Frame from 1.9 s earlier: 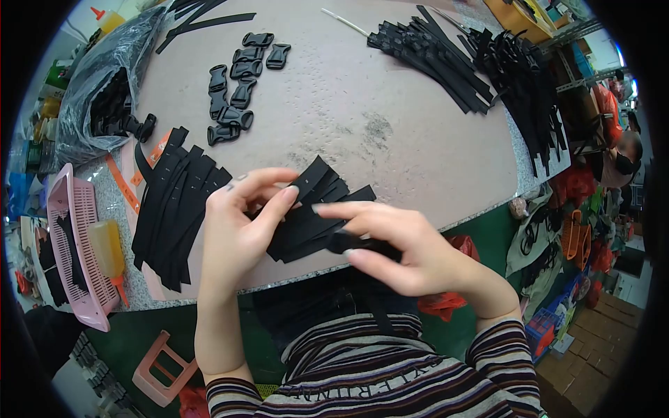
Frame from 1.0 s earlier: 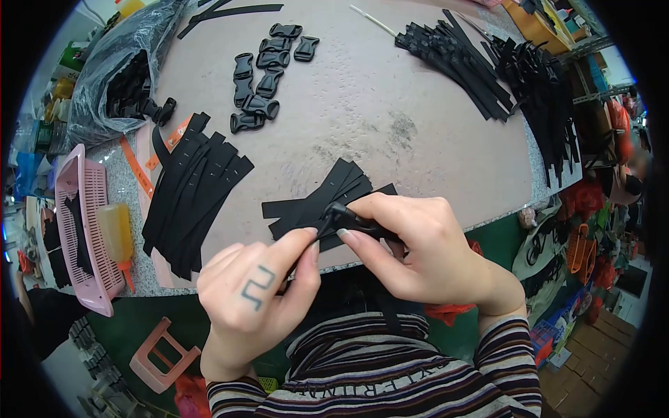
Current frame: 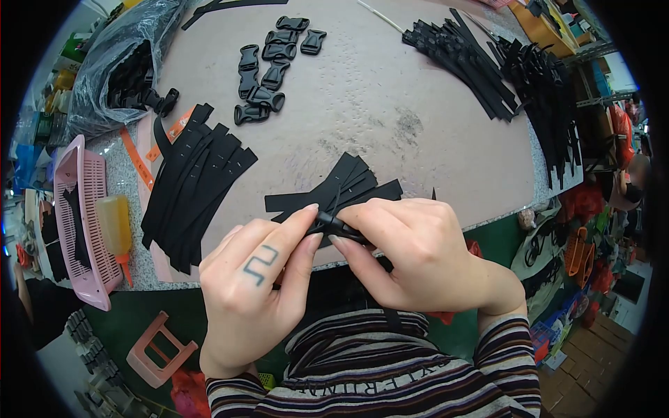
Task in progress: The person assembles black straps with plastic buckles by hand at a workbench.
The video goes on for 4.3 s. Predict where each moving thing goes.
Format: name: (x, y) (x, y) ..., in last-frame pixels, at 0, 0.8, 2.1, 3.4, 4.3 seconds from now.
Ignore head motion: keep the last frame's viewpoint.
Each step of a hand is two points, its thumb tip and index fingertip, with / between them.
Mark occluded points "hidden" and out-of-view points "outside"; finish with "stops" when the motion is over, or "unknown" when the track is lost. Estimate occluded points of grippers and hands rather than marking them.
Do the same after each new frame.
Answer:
black buckle with attached strap: (337, 225) (330, 227) (348, 280) (358, 274) (369, 266)
black webbing strap: (313, 228) (291, 254) (332, 278) (277, 281) (288, 265)
left hand: (309, 241)/(311, 208) (275, 248)/(253, 235) (285, 284)/(296, 257) (317, 281)/(302, 272) (311, 266)/(287, 262)
right hand: (347, 243)/(354, 226) (336, 252)/(327, 213) (351, 281)/(340, 264) (337, 302)/(344, 268) (344, 298)/(345, 267)

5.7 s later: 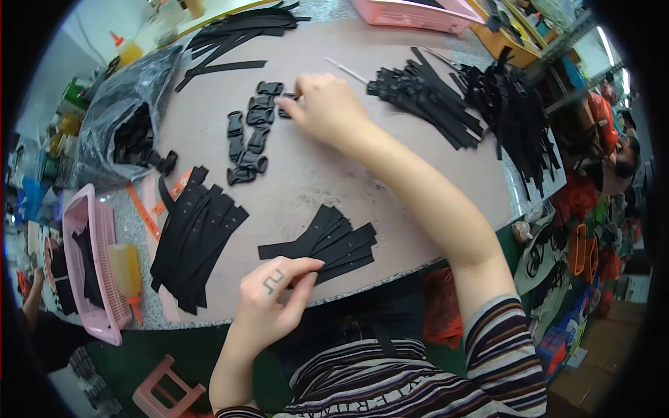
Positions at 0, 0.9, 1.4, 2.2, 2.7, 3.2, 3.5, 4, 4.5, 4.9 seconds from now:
black plastic buckle: (287, 106) (281, 212) (278, 234) (278, 244) (284, 245) (283, 253) (290, 277) (304, 301) (352, 339) (429, 227)
black webbing strap: (314, 269) (223, 231) (255, 243) (271, 259) (256, 257) (262, 260) (241, 287) (249, 304) (311, 360) (412, 285)
left hand: (309, 276)/(316, 265) (223, 237)/(214, 234) (255, 253)/(250, 238) (263, 265)/(256, 253) (254, 261)/(253, 237) (261, 268)/(263, 246) (268, 282)/(255, 259) (275, 316)/(265, 302) (323, 359)/(318, 356) (345, 275)/(337, 260)
right hand: (286, 107)/(304, 94) (296, 220)/(291, 203) (287, 243)/(288, 223) (287, 255)/(285, 235) (292, 257)/(290, 237) (289, 266)/(287, 246) (301, 287)/(289, 267) (312, 313)/(291, 296) (352, 351)/(337, 340) (460, 229)/(434, 243)

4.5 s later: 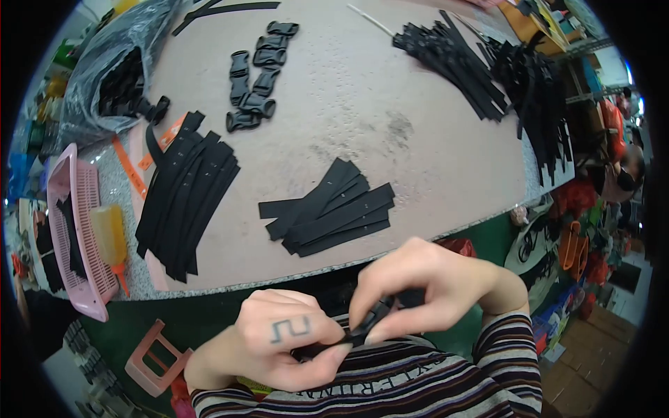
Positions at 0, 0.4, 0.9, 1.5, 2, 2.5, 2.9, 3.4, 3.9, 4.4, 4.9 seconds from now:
black plastic buckle: (372, 319) (481, 197) (408, 211) (365, 222) (326, 222) (323, 219) (320, 224) (324, 224) (323, 224) (338, 228) (320, 248)
black webbing strap: (326, 346) (444, 260) (430, 244) (407, 240) (371, 243) (364, 244) (425, 198) (432, 199) (370, 241) (380, 235) (382, 270)
black webbing strap: hidden hidden (373, 211) (322, 235) (304, 235) (298, 238) (305, 229) (300, 229) (298, 230) (275, 237) (296, 292)
left hand: (340, 343)/(335, 341) (363, 241)/(355, 223) (364, 213)/(357, 207) (312, 243)/(320, 227) (295, 255)/(298, 229) (293, 254)/(281, 219) (294, 247)/(292, 227) (290, 242)/(296, 208) (284, 244)/(295, 214) (251, 255)/(248, 230) (299, 274)/(274, 259)
right hand: (376, 335)/(358, 322) (498, 203)/(472, 215) (421, 211)/(402, 219) (375, 240)/(366, 227) (336, 241)/(341, 221) (331, 238)/(340, 221) (328, 243)/(338, 227) (331, 241)/(337, 223) (334, 243)/(339, 223) (343, 248)/(327, 224) (329, 269)/(312, 228)

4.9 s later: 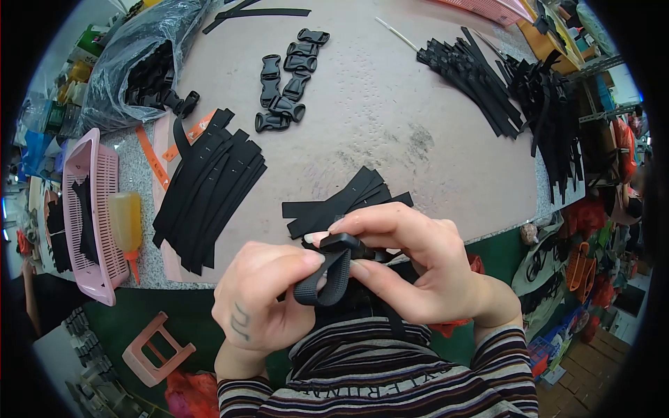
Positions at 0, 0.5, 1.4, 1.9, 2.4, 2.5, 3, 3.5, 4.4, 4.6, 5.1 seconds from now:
black plastic buckle: (347, 246) (350, 256) (352, 299) (350, 269) (355, 304) (357, 313) (370, 280) (375, 281) (416, 233) (586, 91) hidden
black webbing strap: (402, 269) (401, 270) (400, 269) (399, 268) (425, 228) (420, 229) (413, 277) (414, 282) (444, 238) (586, 149) hidden
black webbing strap: (322, 285) (336, 293) (349, 294) (311, 222) (347, 260) (338, 263) (294, 273) (290, 265) (351, 220) (580, 65) hidden
left hand: (326, 268)/(305, 251) (326, 279)/(307, 272) (309, 277)/(327, 221) (178, 176)/(274, 171) (319, 253)/(326, 228) (296, 236)/(326, 238) (330, 277)/(304, 261) (322, 272)/(305, 256) (363, 231)/(357, 222) (311, 237)/(303, 189) (297, 243)/(299, 226)
right hand: (353, 266)/(341, 226) (353, 276)/(352, 233) (363, 296)/(352, 282) (364, 288)/(353, 254) (371, 313)/(354, 297) (371, 321)/(355, 307) (367, 305)/(364, 273) (361, 306)/(354, 274) (412, 249)/(398, 236) (583, 95)/(580, 90) (501, 61)/(506, 59)

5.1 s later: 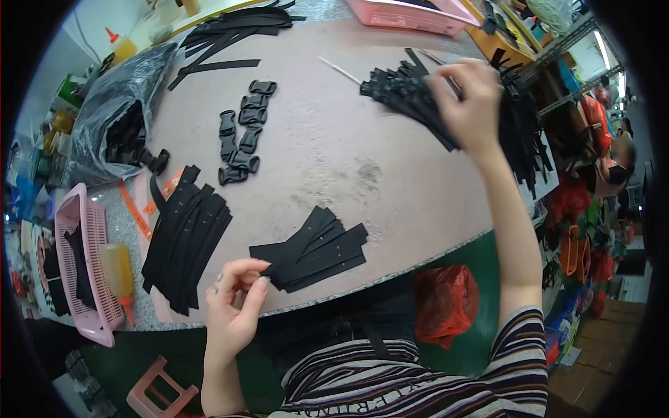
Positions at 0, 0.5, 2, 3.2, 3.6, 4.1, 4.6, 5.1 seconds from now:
black plastic buckle: (250, 140) (293, 167) (281, 237) (283, 253) (283, 261) (292, 299) (296, 305) (358, 296)
black webbing strap: hidden hidden (245, 266) (247, 266) (240, 275) (237, 306) (253, 316) (346, 331)
left hand: (262, 281)/(262, 266) (256, 297)/(259, 289) (249, 256)/(246, 241) (244, 270)/(250, 246) (246, 275)/(248, 256) (260, 312)/(252, 297) (274, 319)/(263, 313) (361, 329)/(353, 324)
right hand: (435, 79)/(440, 75) (293, 170)/(298, 155) (276, 253)/(280, 232) (281, 264)/(282, 245) (287, 276)/(276, 255) (301, 308)/(278, 295) (306, 314)/(287, 306) (369, 314)/(339, 317)

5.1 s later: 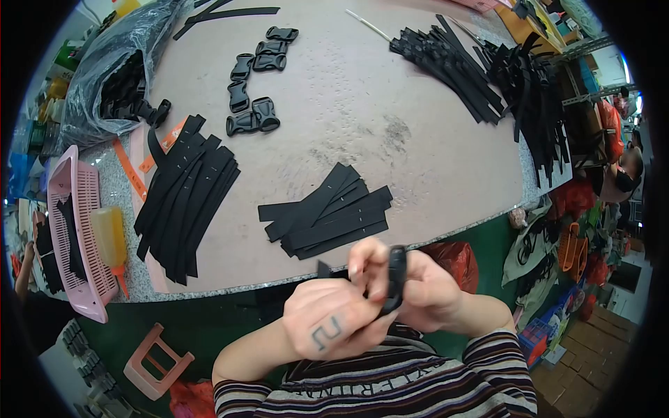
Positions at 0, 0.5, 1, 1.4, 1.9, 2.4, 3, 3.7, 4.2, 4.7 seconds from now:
black plastic buckle: (396, 270) (410, 194) (368, 219) (348, 223) (334, 234) (332, 232) (345, 234) (325, 255) (323, 263) (335, 275)
black webbing strap: (376, 309) (436, 234) (410, 240) (389, 243) (426, 201) (420, 194) (393, 250) (379, 272) (377, 276) (388, 275)
black webbing strap: hidden (363, 212) (324, 235) (324, 238) (317, 244) (310, 237) (277, 255) (301, 294) (304, 301) (322, 294)
left hand: (388, 307)/(383, 301) (350, 230)/(346, 218) (320, 239)/(323, 225) (314, 254)/(318, 235) (310, 257)/(309, 242) (300, 250)/(308, 223) (250, 258)/(259, 247) (290, 273)/(276, 263) (296, 285)/(276, 272) (281, 288)/(291, 273)
right hand: (408, 291)/(370, 294) (422, 193)/(402, 208) (375, 240)/(369, 223) (352, 243)/(355, 227) (340, 253)/(347, 234) (341, 248)/(348, 233) (347, 258)/(340, 226) (325, 280)/(323, 235) (324, 285)/(319, 241) (341, 282)/(327, 258)

